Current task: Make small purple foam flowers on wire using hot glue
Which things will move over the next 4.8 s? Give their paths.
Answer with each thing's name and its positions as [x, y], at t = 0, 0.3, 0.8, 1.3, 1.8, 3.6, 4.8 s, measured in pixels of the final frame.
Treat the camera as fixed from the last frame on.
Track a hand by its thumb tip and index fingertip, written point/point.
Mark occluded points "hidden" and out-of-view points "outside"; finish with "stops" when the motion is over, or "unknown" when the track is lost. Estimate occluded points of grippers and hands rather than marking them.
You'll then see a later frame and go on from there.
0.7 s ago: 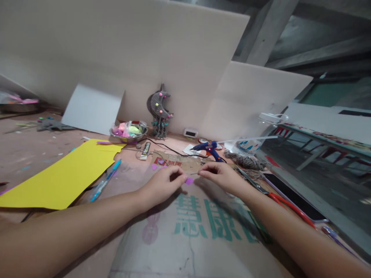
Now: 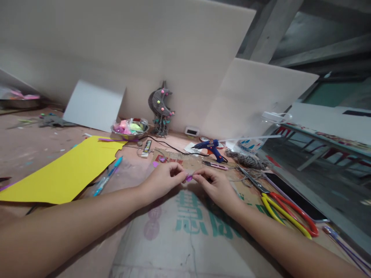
small purple foam flower: [189, 178] [189, 176] [183, 164] stops
blue hot glue gun: [210, 146] [210, 146] [210, 146] [210, 146] [210, 145] [214, 179] [215, 178]
thin grey strand: [197, 175] [197, 173] [191, 184] [185, 195] stops
left hand: [188, 173]/[184, 178] [189, 172]/[188, 178] [183, 164]/[181, 170] [185, 167]/[182, 172] [182, 162]/[181, 172] [179, 163]/[177, 169] [179, 163]/[177, 169]
right hand: [194, 176]/[192, 179] [193, 175]/[192, 180] [199, 173]/[194, 174] [224, 155]/[224, 154] [207, 152]/[210, 152] [205, 183]/[207, 185] [205, 181]/[210, 187]

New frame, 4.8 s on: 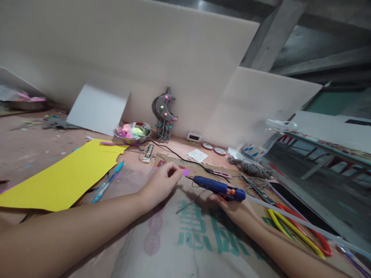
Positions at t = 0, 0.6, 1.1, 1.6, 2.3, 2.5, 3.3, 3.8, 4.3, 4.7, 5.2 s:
small purple foam flower: [185, 173] [185, 172] [186, 173] [186, 173] [186, 173] [186, 173] [188, 178] [190, 183] stops
blue hot glue gun: [220, 188] [220, 187] [225, 177] [222, 144] [212, 152] stops
thin grey strand: [187, 205] [187, 205] [187, 205] [187, 205] [187, 205] [187, 205] [193, 193] [196, 186] [196, 186] [196, 186] hidden
left hand: [182, 170]/[179, 176] [182, 170]/[179, 176] [183, 170]/[180, 176] [183, 170]/[181, 176] [182, 170]/[180, 176] [183, 171]/[180, 177] [185, 175]/[181, 180] [186, 177]/[184, 184] [187, 180]/[185, 185] stops
right hand: [209, 190]/[213, 197] [210, 190]/[213, 194] [218, 179]/[218, 192] [217, 149]/[219, 151] [218, 162]/[218, 158] [215, 179]/[212, 175] [203, 190]/[196, 191] [199, 188]/[195, 188] [198, 188]/[194, 183] [196, 190]/[196, 190] [196, 189]/[195, 188]

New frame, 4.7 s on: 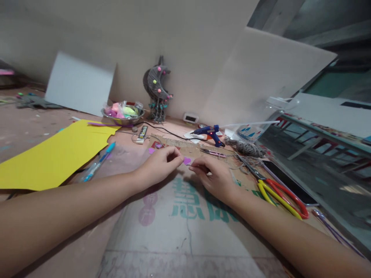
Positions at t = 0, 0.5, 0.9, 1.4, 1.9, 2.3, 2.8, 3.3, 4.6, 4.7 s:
thin grey strand: [191, 164] hidden hidden hidden hidden hidden hidden [195, 164] [197, 156] [197, 156]
left hand: [183, 158]/[181, 163] [184, 158]/[181, 164] [184, 159]/[180, 164] [185, 159]/[181, 164] [188, 162]/[188, 167] [188, 163]/[186, 170] [188, 166]/[186, 172] [187, 163]/[184, 169] [189, 167]/[186, 176] [189, 161]/[188, 170]
right hand: [192, 168]/[192, 168] [191, 166]/[191, 166] [195, 167]/[188, 168] [193, 164]/[191, 155] [193, 161]/[194, 168] [193, 161]/[193, 168] [193, 161]/[192, 167] [196, 164]/[196, 166] [193, 161]/[195, 169] [194, 159]/[197, 168]

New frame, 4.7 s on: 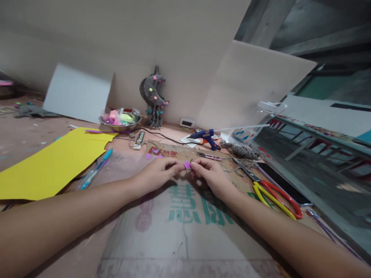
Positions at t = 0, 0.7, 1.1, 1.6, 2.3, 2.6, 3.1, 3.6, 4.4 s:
small purple foam flower: [187, 165] [185, 167] [185, 164] [183, 164] [184, 165] [183, 160] stops
thin grey strand: [192, 160] [190, 164] [189, 161] [189, 162] [188, 163] [188, 163] [187, 163] stops
left hand: [184, 165]/[183, 174] [181, 166]/[179, 172] [182, 164]/[179, 169] [183, 167]/[177, 173] [182, 168]/[178, 174] [182, 162]/[178, 169] stops
right hand: [189, 163]/[192, 172] [192, 160]/[189, 173] [185, 168]/[186, 172] [185, 170]/[186, 169] [185, 169]/[184, 171] [190, 159]/[186, 164] [193, 162]/[190, 169] [194, 161]/[195, 174] [188, 168]/[191, 170]

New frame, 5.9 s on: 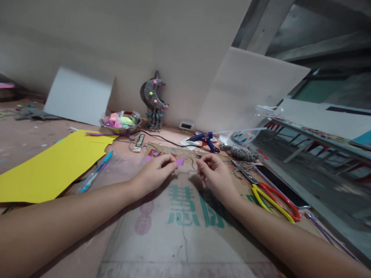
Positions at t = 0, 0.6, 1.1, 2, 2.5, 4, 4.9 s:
small purple foam flower: [180, 162] [185, 176] [185, 170] [183, 167] [181, 162] [179, 160] [175, 156]
blue hot glue gun: [203, 139] [203, 139] [203, 139] [203, 139] [203, 139] [204, 158] [212, 171]
thin grey strand: [192, 164] [189, 170] [193, 167] [199, 162] [202, 170] [184, 171] [184, 169]
left hand: [178, 163]/[175, 171] [180, 175]/[178, 183] [185, 175]/[184, 180] [181, 167]/[180, 172] [179, 162]/[179, 167] [178, 161]/[178, 166] [173, 158]/[172, 163]
right hand: [197, 159]/[199, 164] [190, 167]/[188, 172] [190, 168]/[189, 174] [213, 143]/[214, 149] [219, 141]/[219, 143] [196, 165]/[190, 159] [202, 176]/[204, 179]

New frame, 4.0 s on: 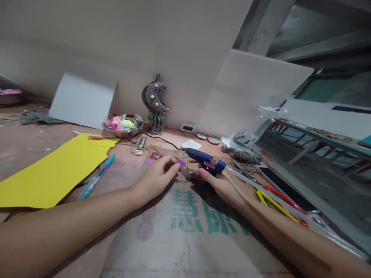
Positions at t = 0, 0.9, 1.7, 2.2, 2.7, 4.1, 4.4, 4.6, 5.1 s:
small purple foam flower: [181, 164] [177, 160] [177, 160] [177, 160] [177, 160] [178, 163] [179, 164] [178, 164] [175, 158]
blue hot glue gun: [206, 161] [214, 174] [212, 174] [212, 174] [212, 174] [212, 174] stops
left hand: [180, 164]/[179, 169] [175, 162]/[173, 167] [176, 162]/[174, 168] [176, 162]/[174, 167] [176, 162]/[174, 167] [177, 163]/[177, 170] [178, 163]/[178, 169] [178, 163]/[178, 169] [174, 159]/[172, 164]
right hand: [198, 168]/[192, 162] [205, 180]/[207, 183] [203, 179]/[211, 188] [204, 179]/[204, 180] [204, 177]/[206, 181] [205, 176]/[207, 183] [204, 179]/[204, 179] [204, 178]/[202, 178] [206, 175]/[212, 188]

